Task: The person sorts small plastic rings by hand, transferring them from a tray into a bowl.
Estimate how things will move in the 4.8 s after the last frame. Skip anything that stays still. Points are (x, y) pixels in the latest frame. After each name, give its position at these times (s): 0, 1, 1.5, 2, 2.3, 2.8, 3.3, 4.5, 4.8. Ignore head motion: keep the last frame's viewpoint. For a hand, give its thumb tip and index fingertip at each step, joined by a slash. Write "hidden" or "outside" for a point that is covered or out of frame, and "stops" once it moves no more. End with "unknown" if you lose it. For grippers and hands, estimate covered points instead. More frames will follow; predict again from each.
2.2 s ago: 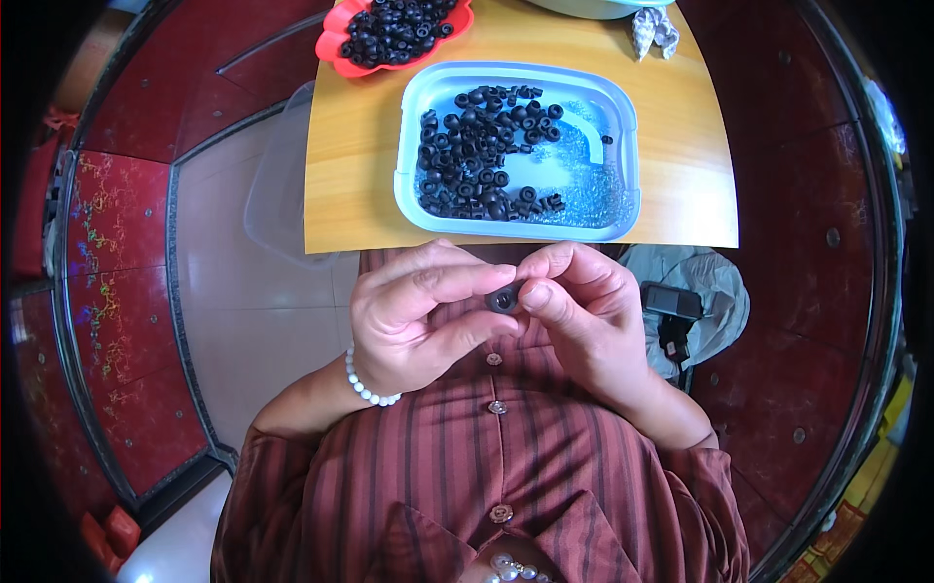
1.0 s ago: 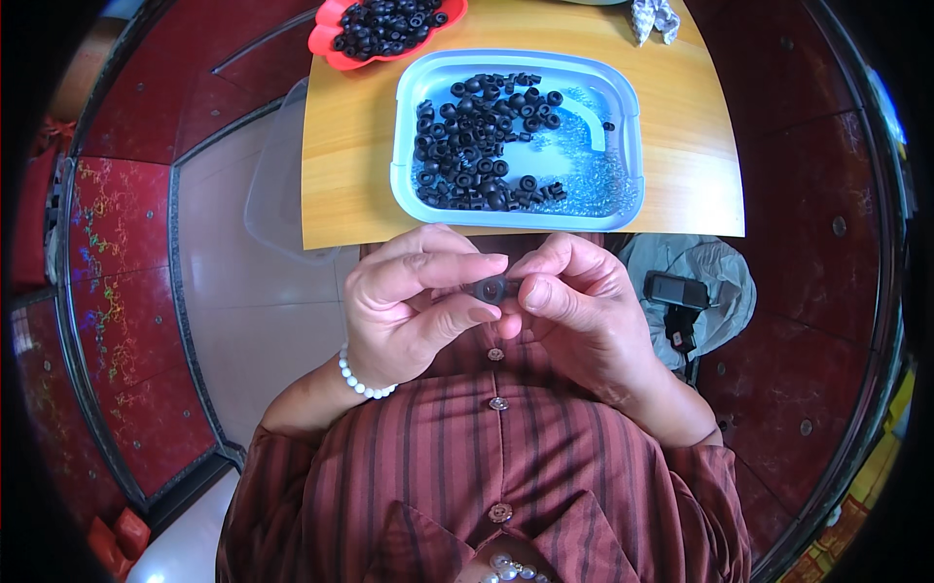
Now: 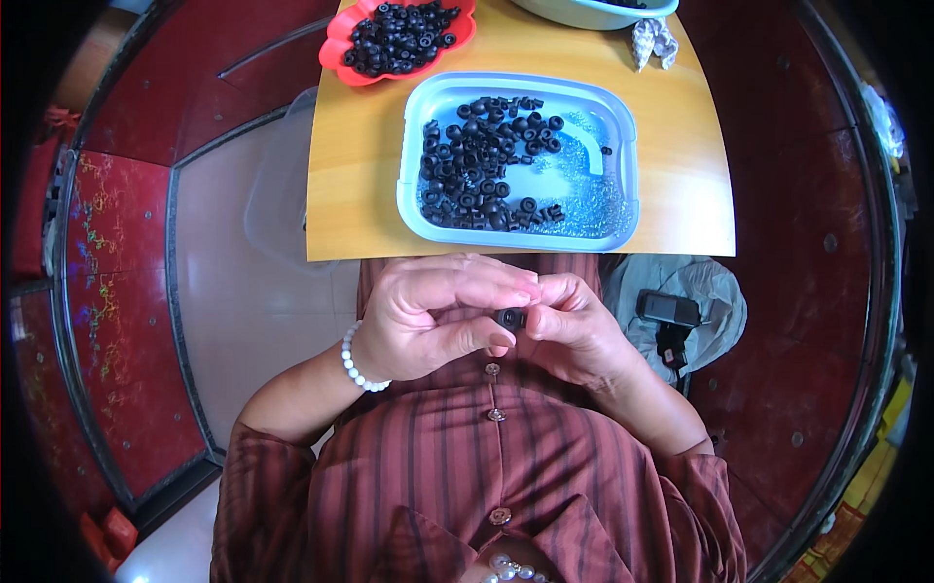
black plastic ring: hidden hidden hidden hidden hidden (521, 166) (515, 199) (450, 243) (457, 230)
left hand: (517, 343)/(525, 301) (515, 106)/(525, 89) (533, 152)/(532, 142) (530, 145)/(529, 137) (552, 160)/(549, 143) (510, 162)/(533, 146) (496, 198)/(522, 170) (429, 245)/(454, 215) (432, 232)/(457, 204)
right hand: (544, 310)/(507, 303) (584, 196)/(582, 189) (591, 190)/(589, 192) (592, 187)/(591, 190) (574, 194)/(578, 195) (585, 175)/(578, 160) (575, 204)/(565, 191) (532, 185)/(533, 179) (535, 164)/(527, 154)

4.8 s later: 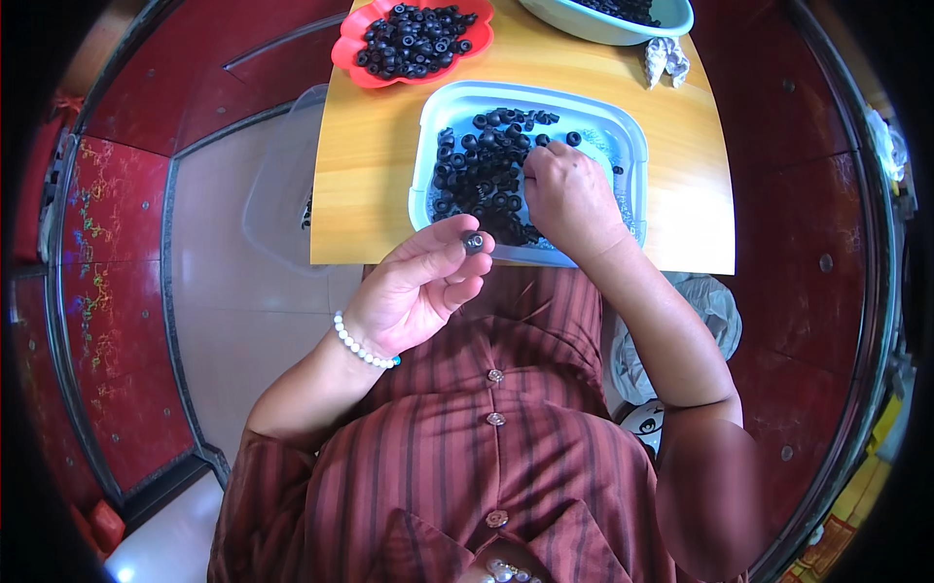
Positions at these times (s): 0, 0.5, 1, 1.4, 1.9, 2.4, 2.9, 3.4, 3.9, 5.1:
black plastic ring: (473, 242) (454, 239) (451, 235) (478, 247) (497, 259) (492, 274) (496, 303) (523, 310) (521, 276) hidden
small black plastic insert: hidden hidden hidden (518, 233) (517, 260) (508, 274) (516, 306) hidden hidden hidden
left hand: (447, 243)/(473, 216) (432, 242)/(457, 212) (430, 242)/(453, 210) (450, 251)/(479, 213) (470, 266)/(497, 224) (491, 289)/(498, 242) (507, 332)/(510, 280) (532, 336)/(535, 294) (532, 304)/(536, 259) (501, 176)/(514, 164)
right hand: (546, 178)/(539, 167) (549, 184)/(545, 177) (539, 187)/(538, 175) (541, 208)/(528, 216) (538, 232)/(530, 241) (525, 252)/(524, 260) (538, 279)/(498, 293) (576, 282)/(514, 285) (561, 269)/(509, 268) (579, 183)/(579, 178)

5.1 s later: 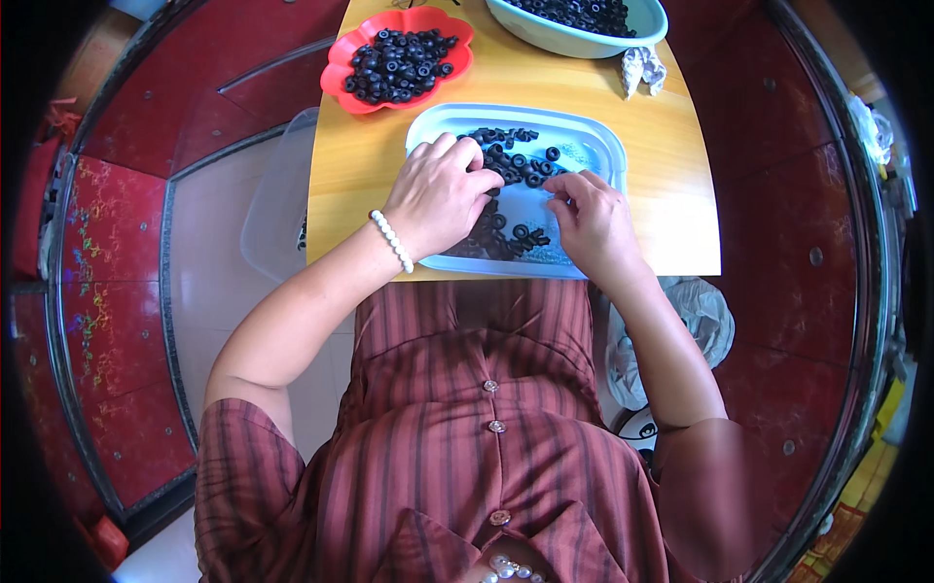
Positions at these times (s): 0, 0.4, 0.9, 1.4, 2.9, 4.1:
black plastic ring: hidden hidden hidden (487, 191) (519, 245) (464, 251)
left hand: (487, 195)/(499, 183) (494, 185)/(495, 182) (512, 186)/(510, 172) (491, 201)/(481, 187) (505, 246)/(517, 226) (440, 252)/(460, 225)
right hand: (562, 197)/(562, 192) (581, 203)/(580, 196) (552, 224)/(552, 221) (569, 214)/(562, 209) (547, 245)/(552, 237) (530, 201)/(522, 192)

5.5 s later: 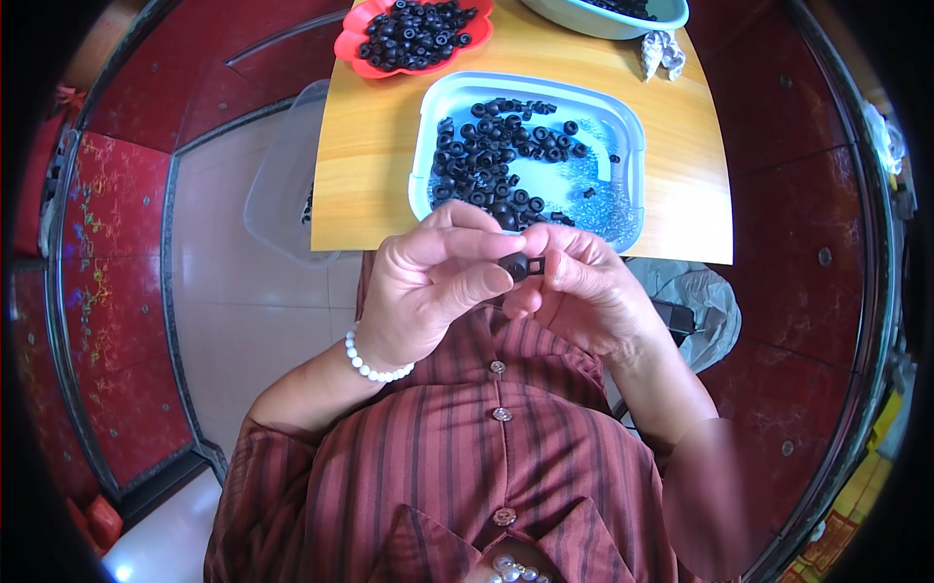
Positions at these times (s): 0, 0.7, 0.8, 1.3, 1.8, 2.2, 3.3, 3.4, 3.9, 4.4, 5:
black plastic ring: (512, 267) (512, 288) (512, 286) (482, 109) hidden hidden hidden hidden hidden hidden hidden
black plastic ring: hidden hidden hidden hidden hidden hidden (503, 220) (507, 225) (515, 267) (457, 225) (487, 202)
left hand: (501, 274)/(513, 238) (515, 314)/(518, 271) (516, 307)/(519, 262) (471, 106)/(474, 83) (444, 28)/(451, 17) (530, 153)/(539, 139) (483, 228)/(497, 195) (483, 227)/(498, 196) (502, 263)/(510, 244) (436, 225)/(460, 194) (461, 205)/(485, 177)
right hand: (563, 254)/(535, 246) (542, 282)/(510, 284) (545, 277)/(513, 280) (575, 186)/(565, 180) (579, 192)/(579, 188) (580, 183)/(581, 183) (532, 250)/(532, 230) (533, 247)/(533, 228) (529, 267)/(544, 264) (540, 179)/(535, 173) (545, 181)/(542, 186)

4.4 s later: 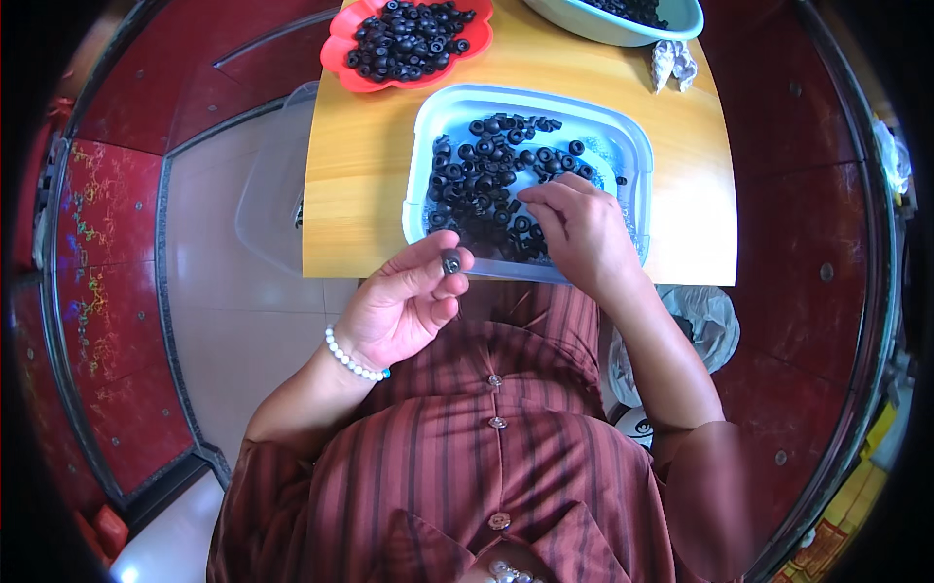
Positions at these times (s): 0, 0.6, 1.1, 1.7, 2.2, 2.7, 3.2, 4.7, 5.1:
black plastic ring: (451, 262) (483, 244) (504, 266) (502, 326) (497, 383) (500, 381) (493, 333) (497, 348) (504, 357)
small black plastic insert: hidden (525, 238) (523, 272) (521, 332) (522, 387) (519, 382) hidden (518, 341) (522, 353)
left hand: (429, 263)/(453, 230) (455, 247)/(480, 216) (479, 270)/(502, 238) (486, 334)/(502, 301) (487, 398)/(509, 357) (498, 402)/(510, 364) (496, 346)/(491, 310) (501, 354)/(507, 323) (506, 374)/(514, 339)
right hand: (539, 207)/(534, 198) (546, 225)/(542, 228) (546, 254)/(541, 263) (545, 322)/(503, 319) (550, 367)/(497, 376) (544, 361)/(497, 371) (531, 337)/(524, 332) (546, 324)/(526, 330) (548, 329)/(509, 345)

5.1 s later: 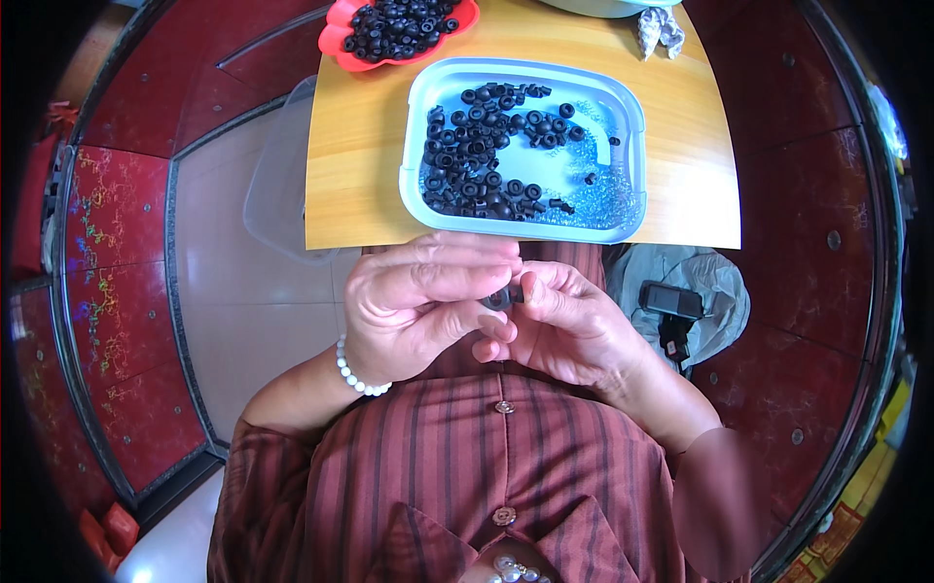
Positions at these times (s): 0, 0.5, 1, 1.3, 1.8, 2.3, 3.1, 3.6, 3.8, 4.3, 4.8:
black plastic ring: (498, 297) (499, 241) hidden hidden hidden hidden hidden hidden hidden hidden hidden
black plastic ring: hidden hidden hidden hidden (547, 144) (524, 154) (524, 195) (524, 313) (517, 284) (484, 242) (456, 219)
small black plastic insert: hidden hidden hidden hidden hidden hidden (523, 149) (523, 149) (523, 149) (523, 149) (519, 176)
left hand: (500, 315)/(506, 277) (492, 239)/(500, 207) (385, 10)/outside (493, 60)/(502, 48) (546, 152)/(552, 139) (517, 151)/(535, 145) (500, 192)/(523, 172) (518, 307)/(535, 290) (513, 289)/(526, 270) (461, 240)/(491, 218) (431, 221)/(451, 193)
right hand: (542, 267)/(503, 285) (537, 224)/(497, 243) (603, 183)/(603, 168) (610, 180)/(608, 171) (583, 170)/(587, 166) (593, 167)/(592, 161) (555, 198)/(557, 193) (539, 308)/(547, 282) (534, 288)/(543, 266) (549, 167)/(544, 158) (530, 176)/(530, 169)

